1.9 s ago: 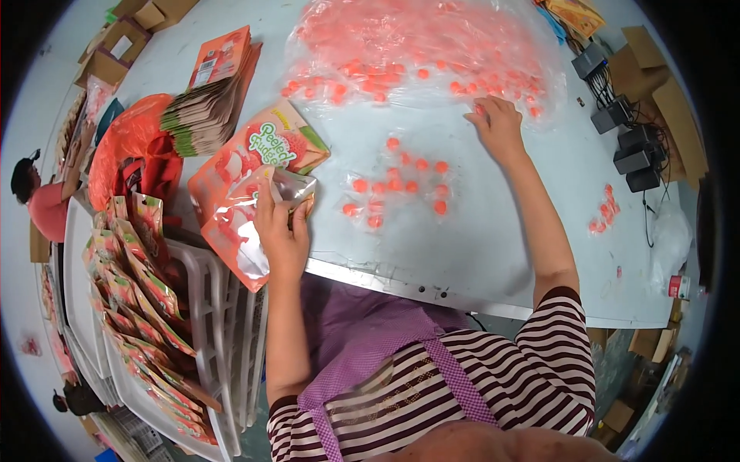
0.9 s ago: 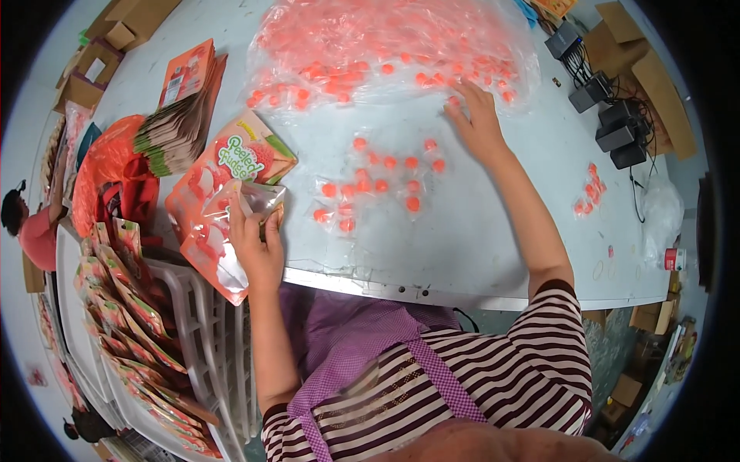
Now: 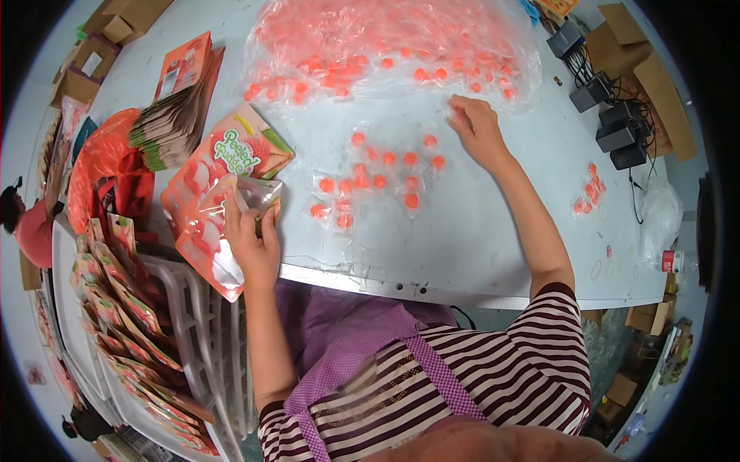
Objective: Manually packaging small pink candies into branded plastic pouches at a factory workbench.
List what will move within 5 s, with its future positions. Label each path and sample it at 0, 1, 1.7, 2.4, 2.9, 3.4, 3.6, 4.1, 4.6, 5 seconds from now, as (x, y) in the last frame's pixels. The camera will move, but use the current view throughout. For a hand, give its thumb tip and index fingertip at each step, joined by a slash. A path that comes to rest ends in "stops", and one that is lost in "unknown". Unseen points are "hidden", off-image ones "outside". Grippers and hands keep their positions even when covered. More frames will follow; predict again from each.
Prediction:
orange branded candy pouch: (229, 234) (228, 231) (256, 233) (282, 236) (277, 230) (289, 229) (283, 224) (301, 226) (299, 240) (247, 248)
handful of wrapped pink candies: (370, 178) (358, 178) (360, 180) (348, 186) (348, 192) (353, 182) (352, 184) (359, 192) (342, 195) (331, 197)
left hand: (266, 213)/(257, 214) (262, 212)/(254, 208) (290, 249)/(279, 245) (335, 231)/(329, 219) (339, 223)/(334, 210) (341, 218)/(335, 207) (351, 221)/(347, 210) (357, 231)/(352, 223) (301, 237)/(297, 242) (228, 260)/(219, 265)
right hand: (451, 122)/(450, 104) (383, 206)/(372, 169) (395, 179)/(406, 179) (346, 155)/(338, 163) (333, 170)/(339, 171) (355, 132)/(328, 136) (344, 136)/(321, 139) (357, 124)/(333, 126) (319, 278)/(306, 233) (333, 210)/(317, 166)

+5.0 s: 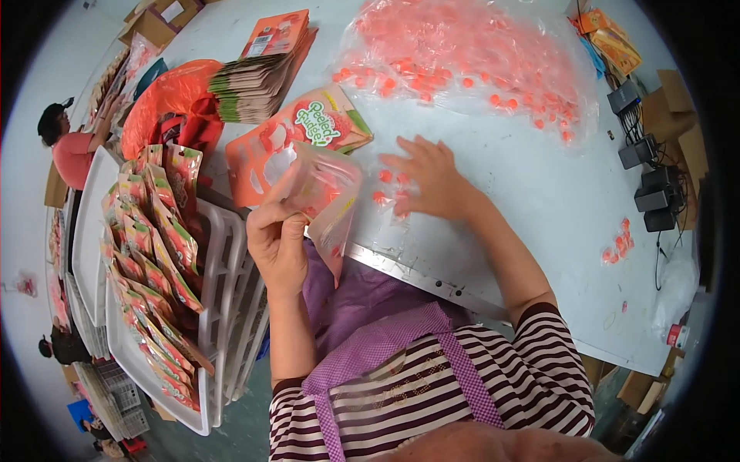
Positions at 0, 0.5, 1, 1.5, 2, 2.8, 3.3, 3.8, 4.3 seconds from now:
orange branded candy pouch: (319, 206) (342, 191) (381, 201) (378, 199) (390, 216) (389, 217) (378, 286) (337, 297) (284, 274)
handful of wrapped pink candies: (393, 189) (399, 183) (443, 134) (432, 159) (421, 171) (405, 191) (375, 240) (341, 295) (286, 272)
left hand: (296, 212)/(286, 214) (335, 205)/(333, 206) (414, 199)/(414, 191) (410, 191)/(408, 183) (400, 199)/(399, 194) (389, 220)/(387, 216) (399, 278)/(403, 286) (302, 327)/(305, 329) (269, 307)/(256, 288)
right hand: (394, 200)/(389, 157) (393, 189)/(396, 180) (468, 112)/(441, 111) (456, 142)/(443, 133) (434, 178)/(420, 192) (450, 171)/(450, 158) (424, 316)/(415, 294) (363, 237)/(347, 206) (323, 236)/(316, 237)

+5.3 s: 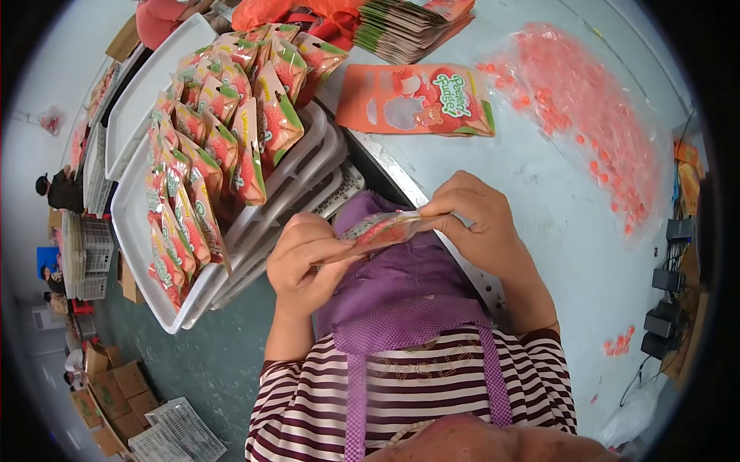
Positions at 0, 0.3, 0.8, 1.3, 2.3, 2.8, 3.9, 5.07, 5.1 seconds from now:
orange branded candy pouch: (382, 233) (383, 240) (391, 262) (372, 278) (159, 242) (155, 223) (143, 197) hidden hidden
orange branded candy pouch: (416, 99) (416, 99) (416, 99) (416, 99) (416, 99) (416, 99) (425, 113) (414, 188) (412, 184)
left hand: (356, 254)/(346, 241) (371, 263)/(363, 240) (382, 268)/(387, 252) (364, 284)/(363, 264) (170, 245)/(150, 229) (150, 245)/(150, 231) (356, 218)/(338, 180) (389, 199)/(379, 204) (393, 200)/(383, 205)
right hand: (426, 219)/(427, 206) (423, 221)/(426, 217) (417, 247)/(412, 246) (425, 246)/(422, 244) (450, 168)/(442, 161) (468, 137)/(465, 129) (478, 109)/(477, 112) (429, 200)/(442, 194) (427, 199)/(439, 191)

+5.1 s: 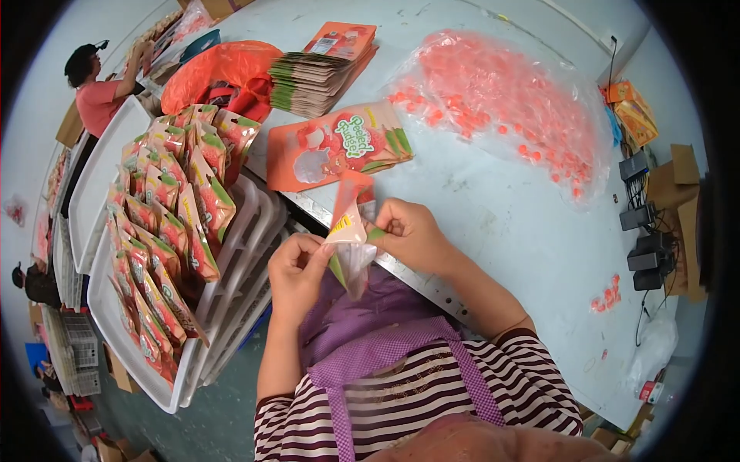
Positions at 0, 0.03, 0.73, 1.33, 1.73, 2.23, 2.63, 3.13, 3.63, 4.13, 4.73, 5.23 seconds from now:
orange branded candy pouch: (351, 231) (348, 228) (329, 234) (363, 227) stops
handful of wrapped pink candies: hidden hidden hidden (538, 146) (508, 157) (508, 215) (521, 213) stops
left hand: (328, 249)/(320, 255) (332, 248)/(324, 255) (342, 268)/(336, 260) (379, 235)/(371, 228) (376, 230)/(366, 228) (378, 227)/(368, 228) (377, 224)/(367, 227) (377, 225)/(370, 225) (378, 224)/(368, 226) (377, 224)/(368, 226) (372, 227)/(364, 224) (369, 229)/(362, 227)
right hand: (365, 239)/(375, 230) (363, 238)/(372, 228) (387, 235)/(360, 204) (525, 129)/(537, 127) (495, 151)/(503, 142) (514, 224)/(511, 212) (499, 265)/(506, 247) (480, 285)/(488, 268) (456, 288)/(461, 273) (450, 286)/(451, 268) (468, 278)/(474, 262) (469, 276)/(475, 265)

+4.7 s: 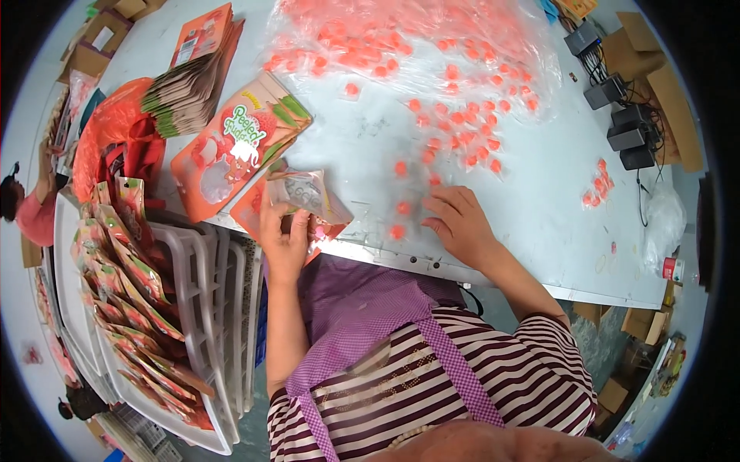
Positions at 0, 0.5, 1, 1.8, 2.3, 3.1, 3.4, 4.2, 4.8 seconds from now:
right hand: (429, 220)/(427, 202) (429, 217)/(429, 205) (443, 204)/(446, 190) (436, 196)/(425, 167) (425, 177)/(418, 149) (500, 157)/(500, 142) (480, 187)/(481, 175) (481, 171)/(481, 146) (486, 197)/(490, 175)

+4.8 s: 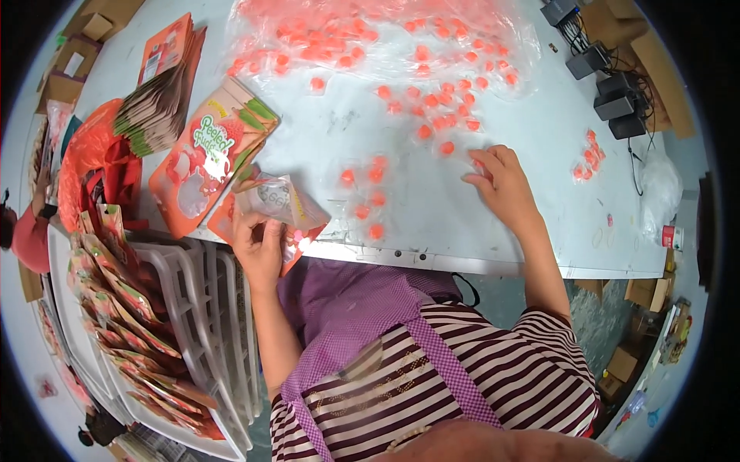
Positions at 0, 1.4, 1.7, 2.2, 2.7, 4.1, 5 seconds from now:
right hand: (472, 180)/(474, 156) (485, 179)/(484, 155) (479, 183)/(480, 157) (475, 187)/(477, 163) (477, 198)/(474, 174) (437, 178)/(434, 149) (444, 162)/(434, 136)

